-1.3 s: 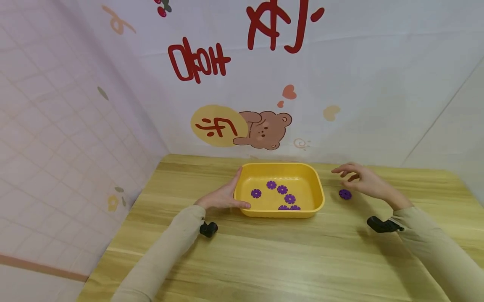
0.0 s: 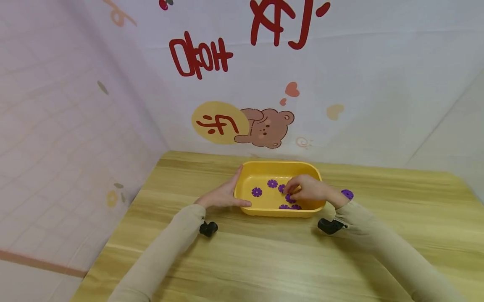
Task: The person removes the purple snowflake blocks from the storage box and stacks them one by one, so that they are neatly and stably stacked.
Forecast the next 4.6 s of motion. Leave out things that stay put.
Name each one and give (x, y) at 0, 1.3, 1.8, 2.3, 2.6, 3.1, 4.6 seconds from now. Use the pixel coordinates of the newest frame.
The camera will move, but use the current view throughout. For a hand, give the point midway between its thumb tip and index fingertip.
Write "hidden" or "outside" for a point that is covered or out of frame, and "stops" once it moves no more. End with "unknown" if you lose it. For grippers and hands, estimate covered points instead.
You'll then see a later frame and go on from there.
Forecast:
purple snowflake block: (290, 198) (285, 199) (285, 199) (281, 195) (280, 192) (285, 189) (339, 185)
right hand: (287, 197) (286, 202) (285, 201) (281, 197) (280, 195) (285, 192) (341, 188)

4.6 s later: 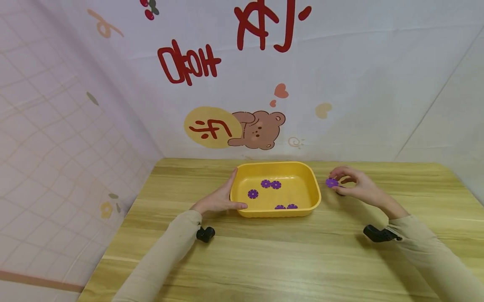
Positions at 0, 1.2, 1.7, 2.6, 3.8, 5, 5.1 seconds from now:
purple snowflake block: (332, 182) (341, 189) (341, 189) (341, 190) hidden (342, 190) (342, 190)
right hand: (334, 185) (342, 191) (344, 191) (343, 190) (302, 187) (276, 213) (276, 213)

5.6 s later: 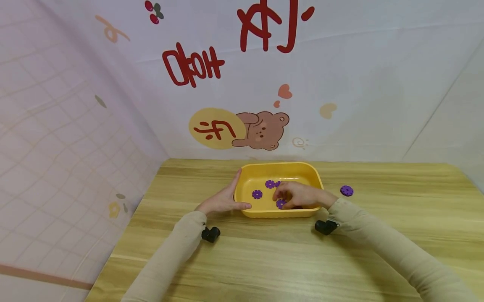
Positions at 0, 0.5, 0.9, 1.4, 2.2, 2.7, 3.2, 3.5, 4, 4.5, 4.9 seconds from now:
purple snowflake block: (281, 204) (281, 206) (282, 208) (281, 205) (280, 205) (280, 205) (278, 202) (281, 200) (295, 196) (311, 186) (323, 184)
right hand: (279, 207) (278, 205) (279, 208) (279, 208) (280, 208) (278, 208) (277, 205) (282, 203) (297, 199) (311, 189) (324, 188)

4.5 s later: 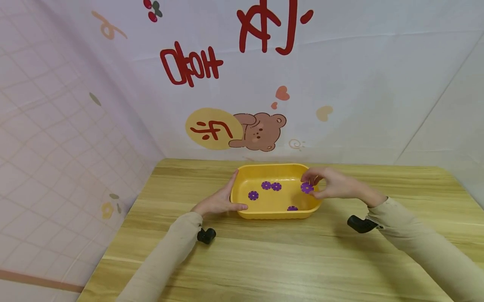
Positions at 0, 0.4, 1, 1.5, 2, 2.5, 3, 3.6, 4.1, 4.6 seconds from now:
purple snowflake block: (307, 188) (320, 185) (332, 184) (338, 186) (341, 191) stops
right hand: (307, 191) (320, 189) (333, 187) (339, 189) (343, 194) (344, 194) (344, 194) (343, 190) (328, 186) (309, 194)

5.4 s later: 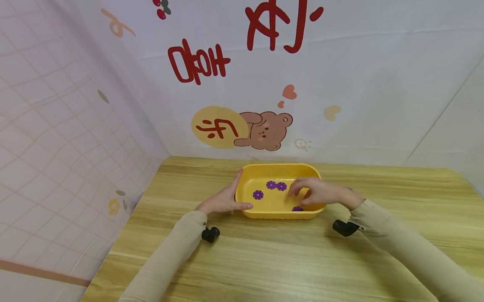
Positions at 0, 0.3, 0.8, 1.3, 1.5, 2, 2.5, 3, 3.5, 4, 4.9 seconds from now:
purple snowflake block: (297, 209) (296, 208) (289, 205) (286, 205) (284, 204) (280, 203) (278, 202) (276, 202) (276, 203) (273, 198) (294, 190)
right hand: (295, 204) (294, 208) (287, 205) (287, 207) (284, 207) (280, 207) (278, 204) (276, 205) (275, 207) (275, 202) (296, 194)

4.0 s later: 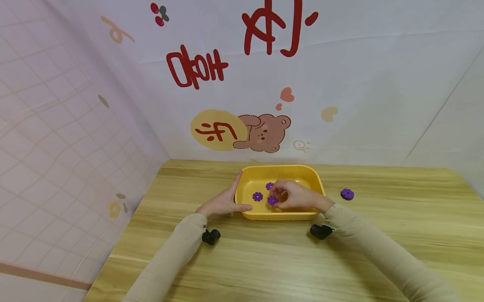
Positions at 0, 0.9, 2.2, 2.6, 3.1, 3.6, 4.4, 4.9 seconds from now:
purple snowflake block: (272, 200) (293, 191) (339, 182) (345, 183) (349, 186) (349, 190) stops
right hand: (274, 204) (294, 195) (341, 185) (347, 187) (351, 188) (350, 192) stops

